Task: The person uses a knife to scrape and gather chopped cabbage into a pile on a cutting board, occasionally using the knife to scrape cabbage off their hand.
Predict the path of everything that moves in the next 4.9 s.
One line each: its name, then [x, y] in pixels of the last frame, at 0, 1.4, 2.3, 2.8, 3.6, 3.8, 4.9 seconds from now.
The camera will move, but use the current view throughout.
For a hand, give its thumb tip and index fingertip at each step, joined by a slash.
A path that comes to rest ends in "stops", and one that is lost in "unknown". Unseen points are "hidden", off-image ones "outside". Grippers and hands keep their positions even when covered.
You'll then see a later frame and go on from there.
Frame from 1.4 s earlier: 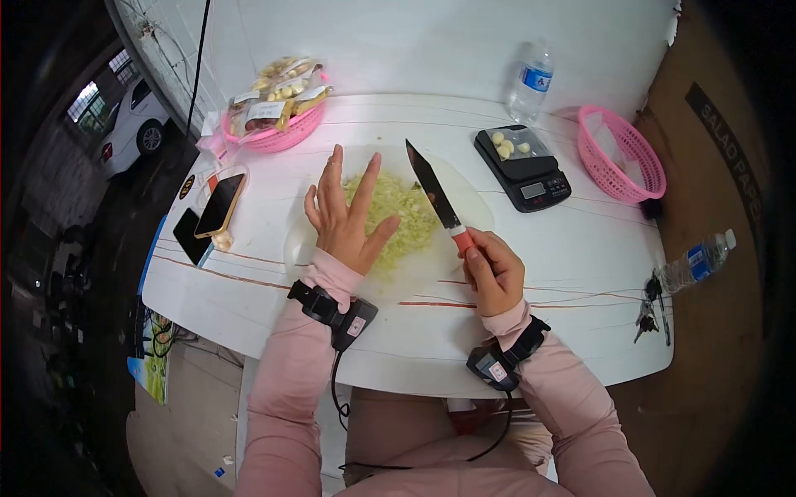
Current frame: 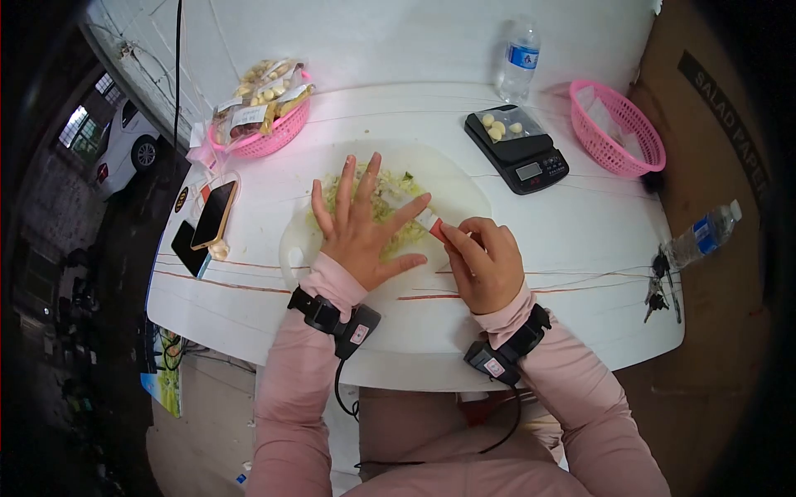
red-handled knife: [424, 217] [435, 206] [435, 206] [435, 207] [458, 210] [445, 224] [411, 231]
pile of chopped cabbage: [391, 214] [391, 214] [391, 214] [391, 214] [391, 214] [370, 220] [374, 227]
left hand: [431, 263]/[425, 202] [298, 178]/[321, 155] [338, 188]/[337, 190] [350, 194]/[346, 189] [334, 187]/[332, 185] [333, 187]/[330, 186] [352, 206]/[362, 191]
right hand: [459, 251]/[445, 226] [466, 242]/[463, 220] unknown

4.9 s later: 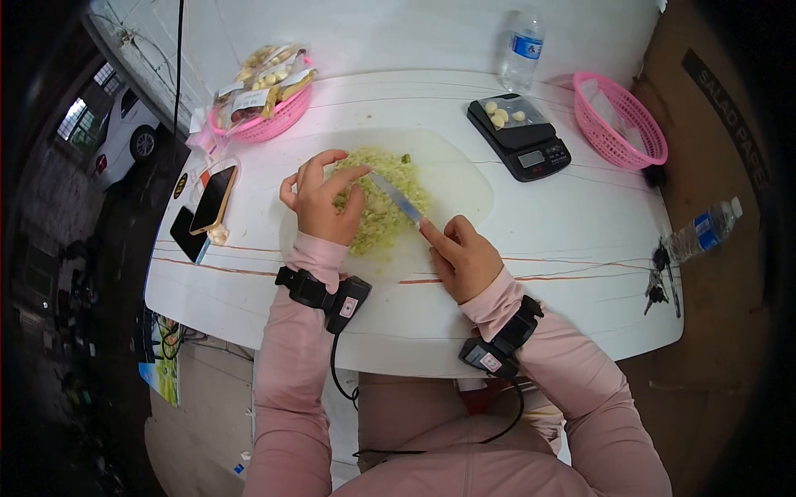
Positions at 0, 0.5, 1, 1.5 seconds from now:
left hand: [354, 189]/[365, 173] [343, 182]/[347, 170] stops

